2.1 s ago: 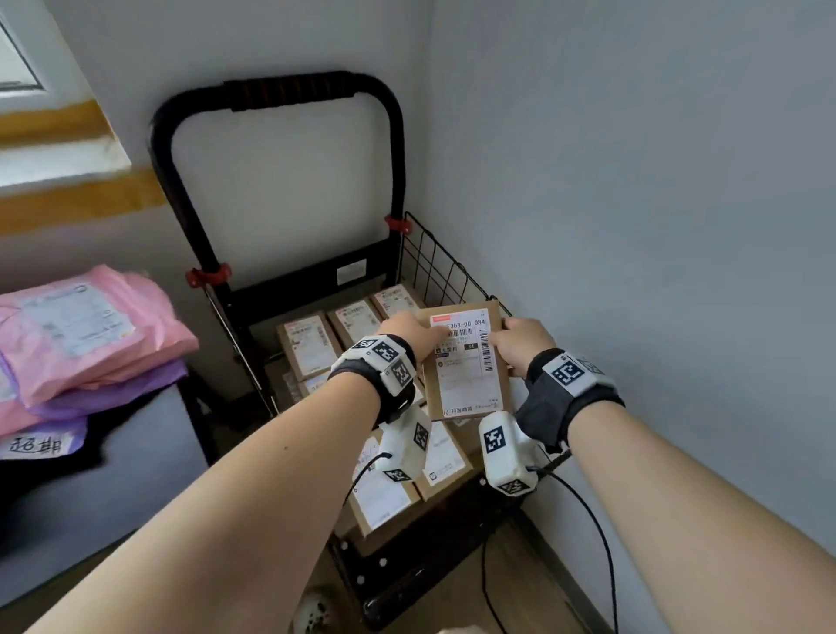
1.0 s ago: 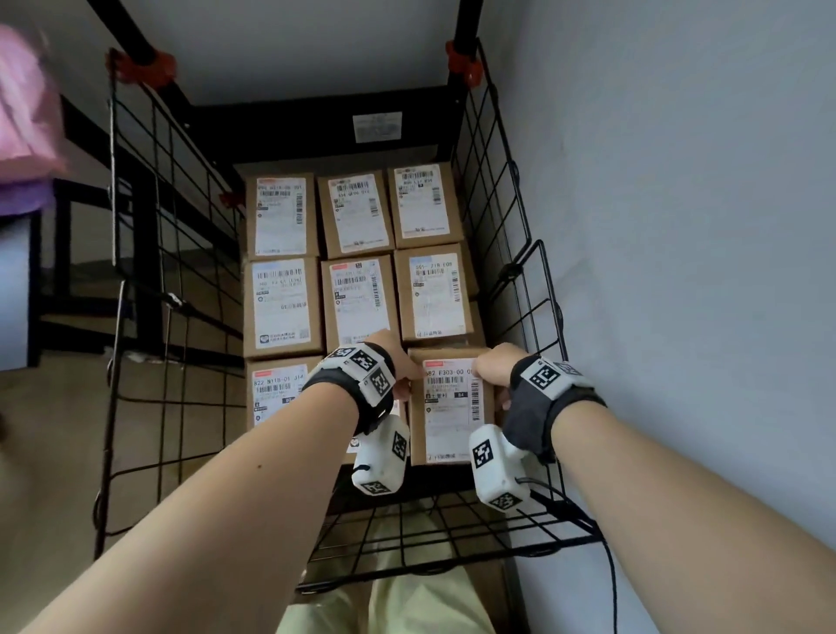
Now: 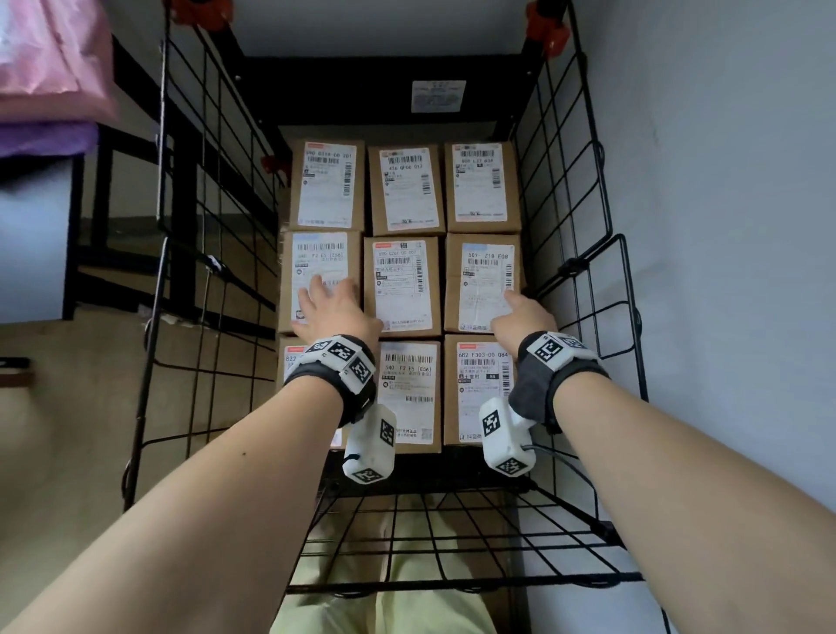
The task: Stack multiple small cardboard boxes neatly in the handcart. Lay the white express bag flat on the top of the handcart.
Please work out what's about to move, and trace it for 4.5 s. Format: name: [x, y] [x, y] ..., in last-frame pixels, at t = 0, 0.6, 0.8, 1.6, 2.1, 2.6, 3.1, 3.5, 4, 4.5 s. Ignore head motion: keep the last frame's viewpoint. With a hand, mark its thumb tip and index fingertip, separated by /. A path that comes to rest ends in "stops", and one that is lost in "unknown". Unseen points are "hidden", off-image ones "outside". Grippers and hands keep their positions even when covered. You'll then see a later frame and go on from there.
left hand: [372, 323]/[351, 282] [363, 264]/[345, 224] [314, 201]/[301, 130] unknown
right hand: [503, 320]/[504, 294] [468, 263]/[457, 229] [416, 204]/[406, 156] unknown

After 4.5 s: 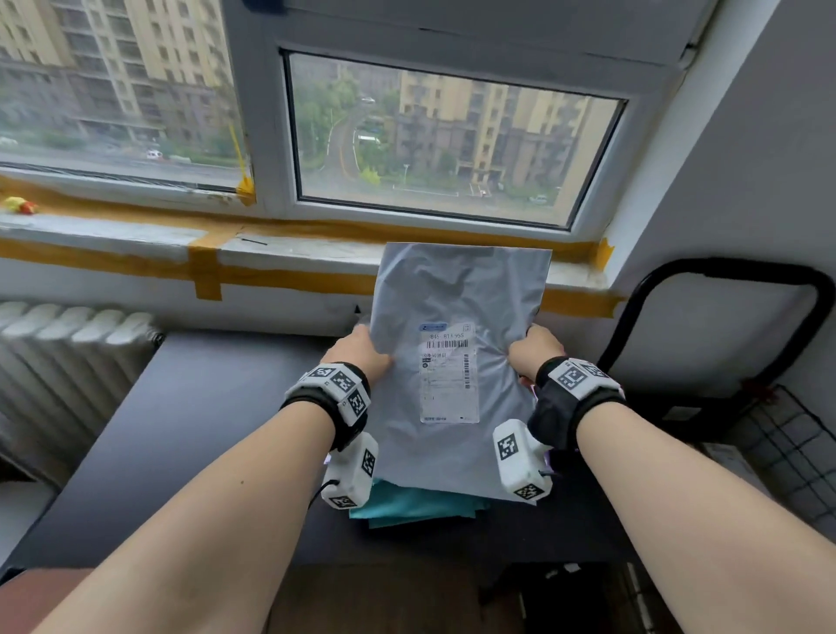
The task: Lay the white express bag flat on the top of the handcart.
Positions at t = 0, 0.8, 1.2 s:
white express bag: [449, 373] [610, 406] [804, 467]
left hand: [389, 355]/[371, 344] [542, 375]/[510, 356] [735, 457]/[694, 412]
right hand: [518, 348]/[511, 342] [708, 416]/[701, 417] outside

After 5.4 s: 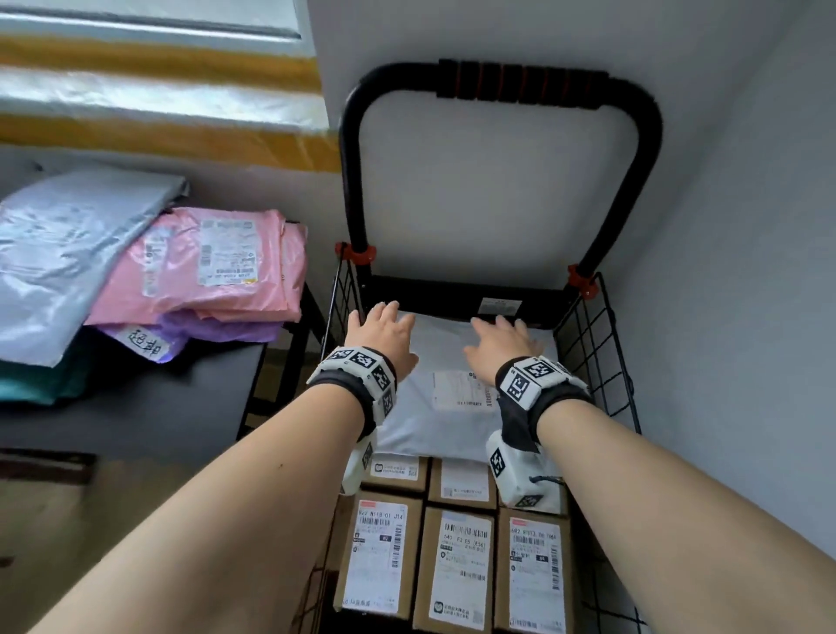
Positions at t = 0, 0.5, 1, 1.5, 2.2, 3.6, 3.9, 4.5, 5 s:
white express bag: [68, 255] [68, 255] [68, 255] [68, 255] [95, 285] outside outside outside [39, 236]
left hand: [416, 350]/[411, 310] [167, 367]/[163, 304] outside outside [38, 225]/[28, 200] outside outside outside [2, 230]/outside
right hand: [469, 345]/[472, 321] [218, 346]/[231, 313] outside outside [134, 196]/[155, 188] outside outside outside [91, 195]/[66, 168]

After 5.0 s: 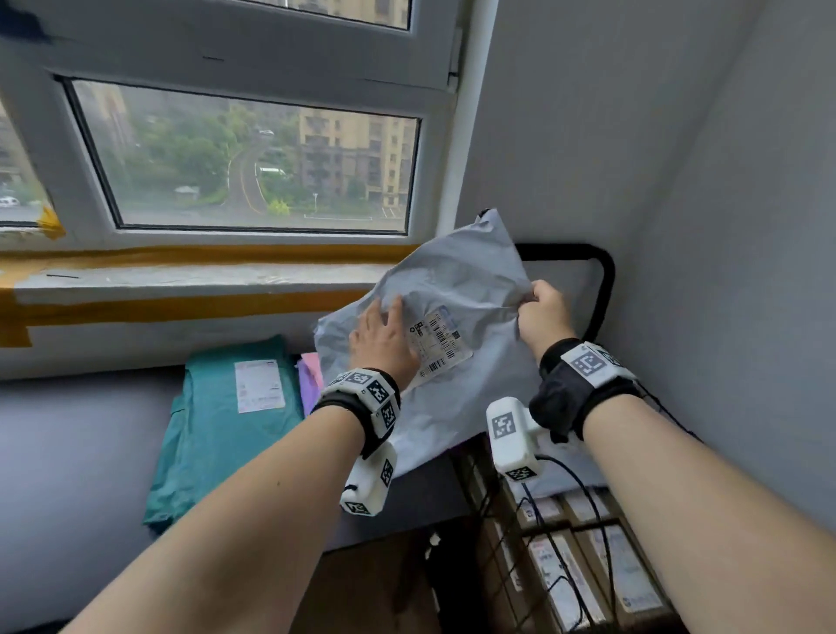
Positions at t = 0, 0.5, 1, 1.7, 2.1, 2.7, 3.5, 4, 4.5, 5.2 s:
white express bag: [434, 346] [612, 426] [627, 463] [596, 514] [590, 519] [607, 575] [601, 563] [598, 568] [586, 560] [586, 560]
left hand: [408, 347]/[396, 293] [582, 414]/[572, 358] [594, 427]/[583, 395] [568, 483]/[551, 461] [553, 483]/[531, 454] [543, 487]/[531, 478] [543, 485]/[521, 452] [559, 500]/[540, 451] [565, 479]/[541, 438] [547, 428]/[532, 388]
right hand: [526, 312]/[508, 303] [718, 411]/[708, 404] [726, 433]/[712, 433] [668, 481]/[668, 472] [624, 458]/[611, 440] [623, 483]/[618, 486] [612, 469]/[603, 470] [596, 484]/[579, 450] [601, 460]/[584, 440] [580, 405]/[569, 391]

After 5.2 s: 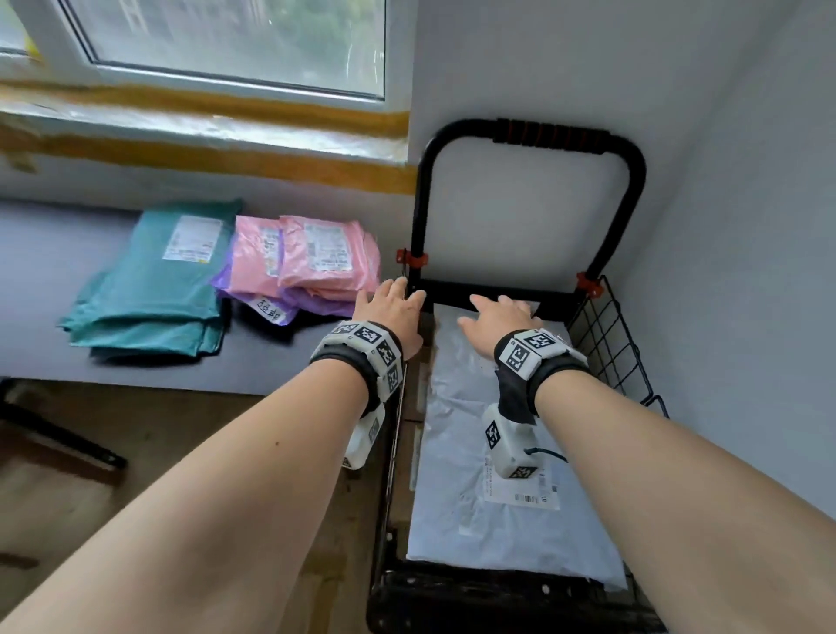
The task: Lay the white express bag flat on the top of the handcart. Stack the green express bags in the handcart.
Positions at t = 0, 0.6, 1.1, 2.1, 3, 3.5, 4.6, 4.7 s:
green express bag: [167, 268] [167, 268] [167, 268] [170, 261] [163, 255] [124, 217] [198, 211] [219, 221]
left hand: [416, 333]/[422, 289] [129, 321]/[140, 283] [46, 271]/[57, 242] [144, 244]/[132, 241] [134, 220]/[132, 222] [79, 175]/[93, 186] [169, 216]/[169, 219] [186, 225]/[186, 224]
right hand: [464, 317]/[472, 303] [195, 302]/[216, 288] [131, 261]/[137, 252] [194, 229]/[200, 231] [188, 227]/[203, 224] [150, 164]/[165, 176] [243, 170]/[243, 165] [267, 189]/[268, 182]

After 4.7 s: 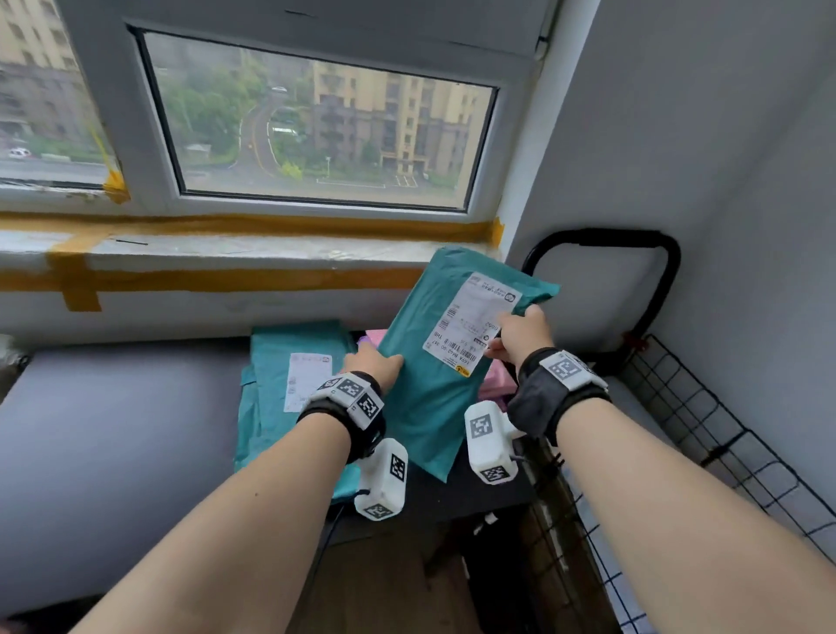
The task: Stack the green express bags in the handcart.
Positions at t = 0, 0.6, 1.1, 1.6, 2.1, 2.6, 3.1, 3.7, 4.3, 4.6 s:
green express bag: [448, 353] [609, 373] [704, 398] [638, 377] [604, 400] [591, 407] [590, 415] stops
left hand: [398, 359]/[373, 354] [586, 389]/[548, 353] [684, 427]/[653, 382] [618, 393]/[597, 372] [598, 412]/[578, 387] [570, 424]/[570, 397] [579, 428]/[555, 397] [575, 430]/[530, 395] [565, 429]/[522, 412] [562, 423]/[523, 407]
right hand: [507, 321]/[502, 314] [663, 372]/[651, 368] [747, 399]/[738, 395] [676, 380]/[680, 381] [635, 408]/[638, 412] [627, 400]/[619, 397] [610, 418]/[601, 395] [616, 412]/[628, 390] [615, 418]/[633, 398] [615, 413]/[622, 395]

